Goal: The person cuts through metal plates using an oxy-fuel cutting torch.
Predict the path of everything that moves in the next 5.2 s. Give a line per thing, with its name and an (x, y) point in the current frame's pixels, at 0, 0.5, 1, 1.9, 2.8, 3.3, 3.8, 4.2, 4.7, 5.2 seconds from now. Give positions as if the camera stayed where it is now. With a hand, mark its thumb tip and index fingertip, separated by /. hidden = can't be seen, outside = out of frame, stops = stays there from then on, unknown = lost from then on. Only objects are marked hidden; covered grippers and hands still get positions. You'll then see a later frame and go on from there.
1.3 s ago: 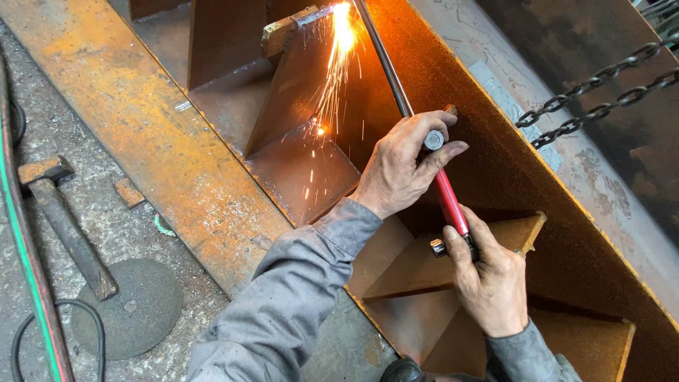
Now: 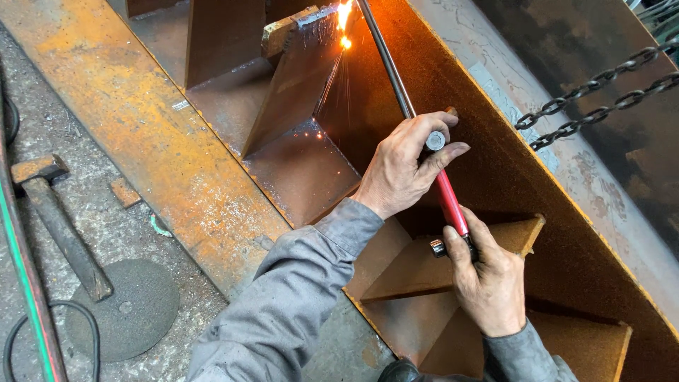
left hand: (464, 152)/(450, 121) (465, 153)/(451, 124) (465, 154)/(452, 125) (466, 156)/(452, 132) (462, 152)/(463, 119) (466, 155)/(459, 131) (469, 161)/(459, 128) (469, 162)/(457, 133) stops

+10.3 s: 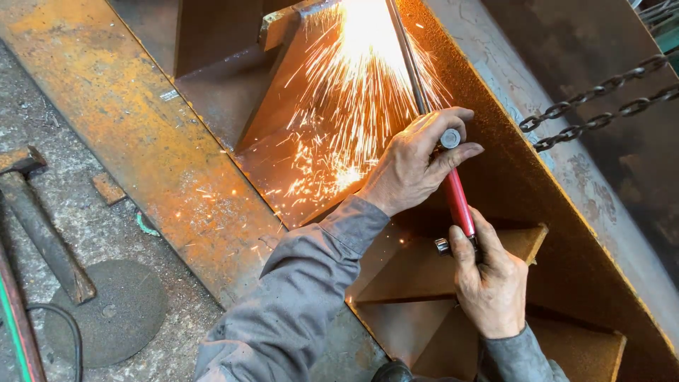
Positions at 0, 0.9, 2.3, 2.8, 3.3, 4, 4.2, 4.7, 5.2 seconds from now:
oxy-fuel cutting torch with red handle: (448, 139) (517, 177) (477, 262) (463, 258) (421, 271) (374, 279) (378, 279) (380, 294) (377, 289)
left hand: (477, 155)/(461, 131) (547, 181)/(528, 134) (513, 301)/(547, 264) (489, 292)/(519, 265) (445, 272)/(475, 236) (405, 270)/(422, 237) (404, 271)/(415, 241) (399, 281)/(413, 255) (398, 279)/(412, 251)
right hand: (455, 233)/(469, 206) (491, 270)/(512, 242) (456, 346)/(496, 325) (429, 316)/(447, 307) (381, 329)/(407, 316) (342, 351)/(374, 334) (343, 357)/(373, 340) (343, 363)/(369, 353) (345, 361)/(371, 348)

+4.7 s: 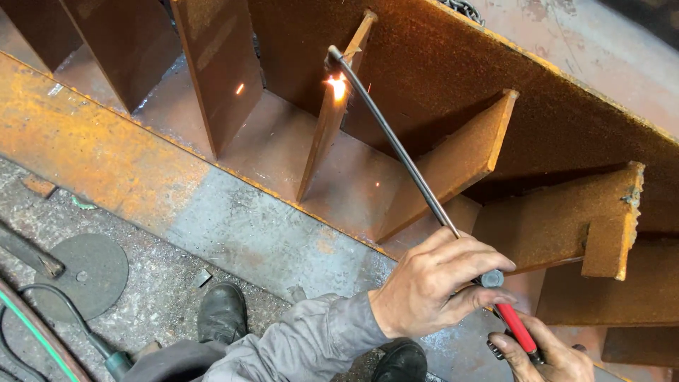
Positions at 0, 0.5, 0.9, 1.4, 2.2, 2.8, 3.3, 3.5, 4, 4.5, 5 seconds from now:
oxy-fuel cutting torch with red handle: (490, 279) (484, 278) (481, 280) (471, 275) (481, 277) (470, 277) (466, 277) stops
right hand: (493, 336)/(513, 312) (493, 337)/(512, 310) (491, 341)/(513, 314) (488, 340)/(509, 310) (500, 331)/(510, 310) (483, 339)/(509, 313) (480, 342)/(505, 314) (479, 343)/(505, 318) (482, 348)/(505, 315) (479, 339)/(499, 310) (475, 340)/(497, 312)

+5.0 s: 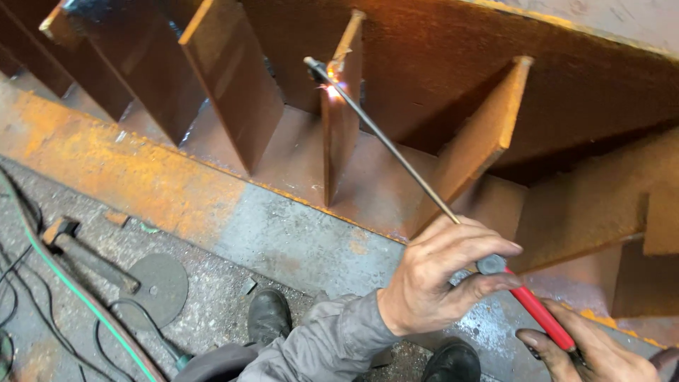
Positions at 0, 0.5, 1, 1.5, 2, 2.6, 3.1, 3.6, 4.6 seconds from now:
right hand: (522, 331)/(548, 298) (519, 337)/(544, 300) stops

